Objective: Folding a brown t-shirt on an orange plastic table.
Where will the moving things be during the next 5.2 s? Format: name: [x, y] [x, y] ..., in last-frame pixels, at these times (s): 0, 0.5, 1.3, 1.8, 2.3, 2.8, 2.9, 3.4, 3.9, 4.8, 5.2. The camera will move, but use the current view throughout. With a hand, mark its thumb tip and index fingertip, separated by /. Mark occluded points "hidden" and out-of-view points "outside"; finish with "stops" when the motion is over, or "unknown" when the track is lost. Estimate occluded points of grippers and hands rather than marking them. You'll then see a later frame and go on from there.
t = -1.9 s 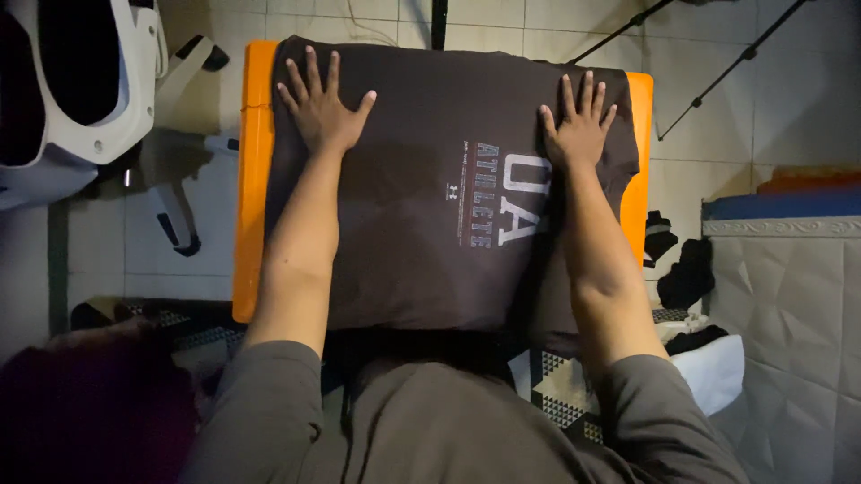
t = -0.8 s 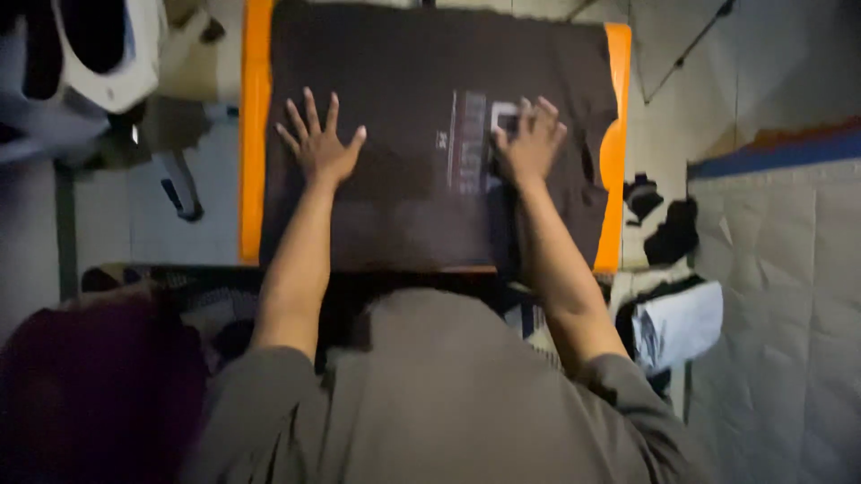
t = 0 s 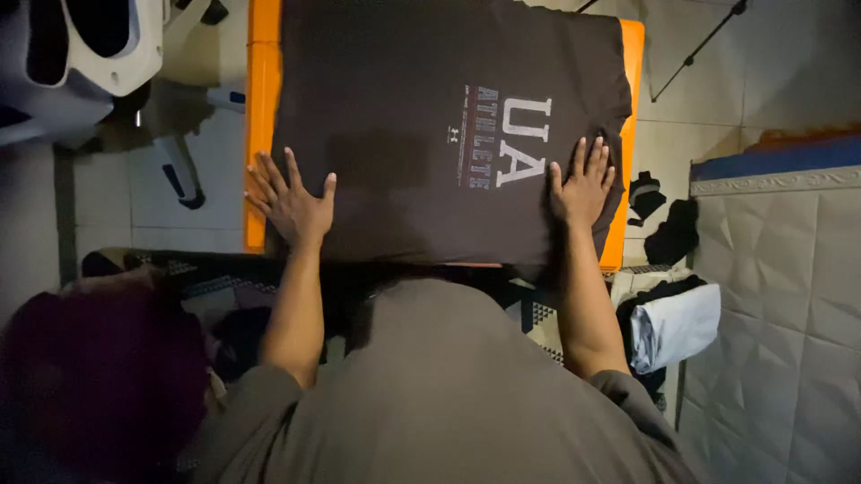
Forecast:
brown t-shirt: [449, 134] [446, 131] [443, 131] [448, 130] [444, 134] [445, 135] [446, 137] [445, 142] [442, 144] [446, 112] [445, 110]
left hand: [333, 176]/[283, 147] [413, 201]/[387, 157] [286, 213]/[247, 219] [284, 238]/[265, 240] [265, 239]/[256, 231] [275, 247]/[260, 237] [272, 242]/[260, 233] [263, 249]/[250, 241] [264, 256]/[261, 259] [283, 135]/[262, 127] [285, 156]/[265, 144]
right hand: [553, 162]/[585, 136] [468, 203]/[480, 168] [588, 247]/[602, 254] [574, 262]/[572, 270] [605, 263]/[598, 263] [585, 257]/[584, 257] [596, 259]/[592, 263] [608, 263]/[601, 268] [591, 277]/[587, 282] [607, 159]/[620, 159] [591, 185]/[595, 196]

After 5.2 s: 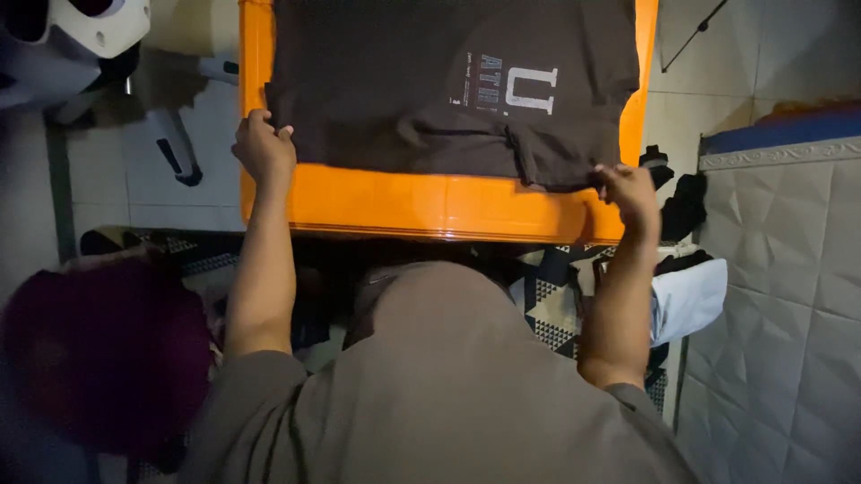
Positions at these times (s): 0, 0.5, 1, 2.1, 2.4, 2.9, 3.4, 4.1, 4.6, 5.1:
brown t-shirt: [452, 83] [443, 83] [449, 76] [455, 72] [455, 73] [453, 70] [449, 76] [447, 71] [455, 62] [454, 68]
left hand: [287, 130]/[266, 117] [336, 108]/[318, 91] [384, 103]/[378, 88] [327, 93]/[309, 87] [305, 78]/[292, 80] [376, 96]/[363, 62] [318, 125]/[283, 89] [336, 110]/[304, 68] [481, 68]/[464, 62] [523, 33]/[514, 18]
right hand: [600, 165]/[603, 177] [644, 24]/[629, 18] [603, 115]/[617, 117] [617, 96]/[624, 104] [625, 96]/[628, 104] [528, 123]/[535, 98] [562, 132]/[591, 104] [544, 118]/[569, 86] [581, 100]/[600, 80] [582, 106]/[595, 94]

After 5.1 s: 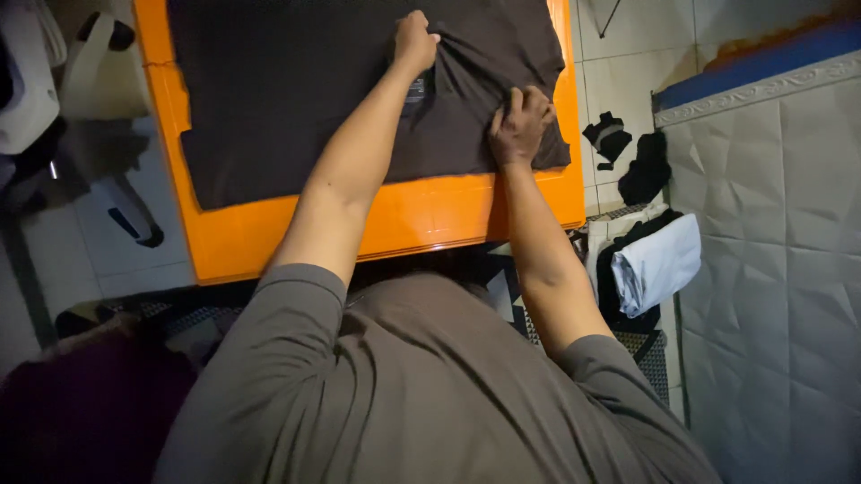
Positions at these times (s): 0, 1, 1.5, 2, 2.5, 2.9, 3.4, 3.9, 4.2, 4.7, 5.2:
brown t-shirt: [370, 87] [367, 81] [367, 88] [366, 89] [373, 92] [378, 91] [374, 91] [370, 104] [366, 108] [366, 107] [361, 93]
left hand: [436, 36]/[424, 23] [511, 7]/outside [507, 34]/[509, 17] [514, 22]/[518, 3] [466, 55]/[441, 16] [477, 76]/[479, 50] [426, 135]/[418, 87] [355, 169]/[322, 133] [302, 181]/[265, 141] [332, 162]/[293, 123] [213, 176]/[148, 163]
right hand: [503, 105]/[513, 91] [505, 106]/[525, 88] [505, 108]/[531, 87] [506, 109]/[533, 88] [502, 110]/[536, 86] [492, 112]/[512, 78] [491, 110]/[515, 78] [407, 142]/[417, 103] [439, 150]/[456, 109] [374, 182]/[369, 143] [534, 132]/[564, 114]

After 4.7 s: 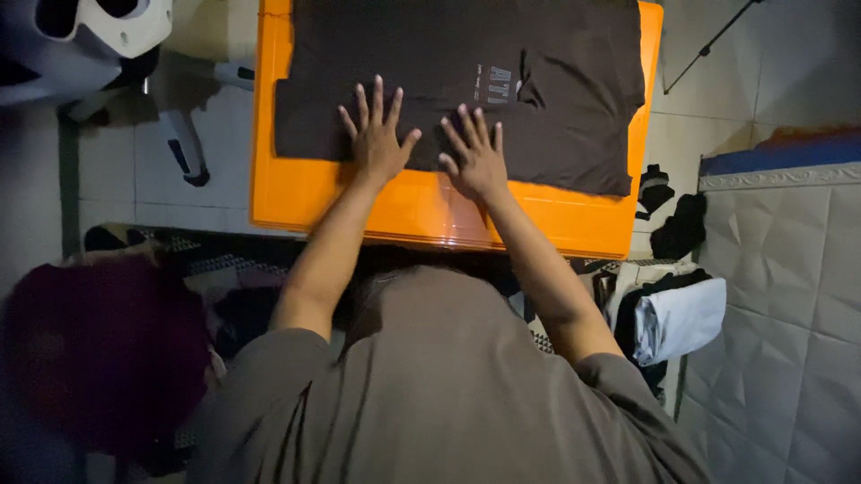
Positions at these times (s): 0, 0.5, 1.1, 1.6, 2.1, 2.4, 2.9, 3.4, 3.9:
brown t-shirt: [460, 83] [458, 70] [455, 80] [446, 141] [449, 137] [447, 128] [450, 126] [443, 128] [452, 145]
left hand: [413, 128]/[390, 82] [301, 114]/[247, 87] [289, 133]/[274, 134] [277, 204]/[229, 184] [418, 116]/[409, 69] [336, 53]/[303, 17] [380, 19]/outside [375, 13]/outside [372, 15]/outside
right hand: [447, 156]/[452, 118] [602, 146]/[634, 135] [616, 178]/[625, 187] [612, 252]/[624, 256] [525, 119]/[537, 85] [570, 98]/[602, 72] [561, 62]/[582, 34] outside outside

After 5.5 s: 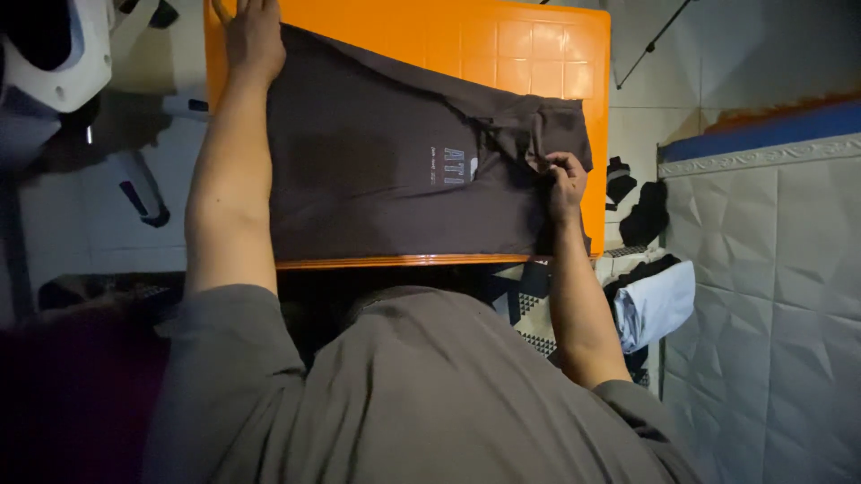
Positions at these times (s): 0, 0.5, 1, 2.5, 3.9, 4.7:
left hand: [265, 24]/outside [250, 62]/[251, 69] [324, 59]/[320, 58] [495, 229]/[510, 224] [499, 249]/[491, 242] [464, 204]/[459, 190]
right hand: [553, 165]/[550, 157] [579, 149]/[579, 140] [602, 74]/[600, 68] [571, 232]/[573, 208] [567, 252]/[567, 244] [562, 195]/[578, 187]

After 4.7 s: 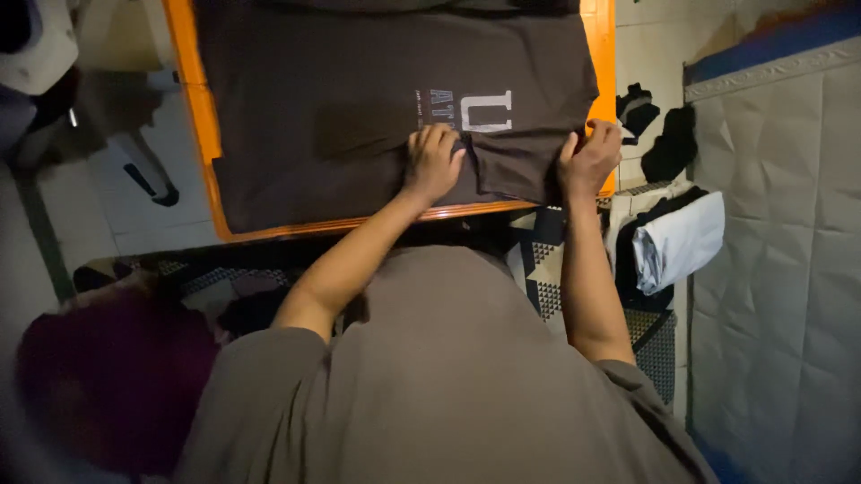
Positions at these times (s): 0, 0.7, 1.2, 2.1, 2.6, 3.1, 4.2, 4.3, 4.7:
brown t-shirt: [404, 108] [406, 111] [405, 111] [400, 106] [397, 102] [406, 114] [387, 101] stops
left hand: [461, 152]/[456, 137] [232, 170]/[190, 171] [254, 145]/[218, 125] [267, 45]/[217, 7] [334, 21]/outside [332, 23]/outside [313, 4]/outside outside outside
right hand: [569, 134]/[587, 123] [530, 151]/[547, 116] [519, 120]/[535, 85] [545, 25]/[558, 15] outside outside [507, 59]/[508, 31] [509, 53]/[508, 29] [509, 57]/[505, 37]

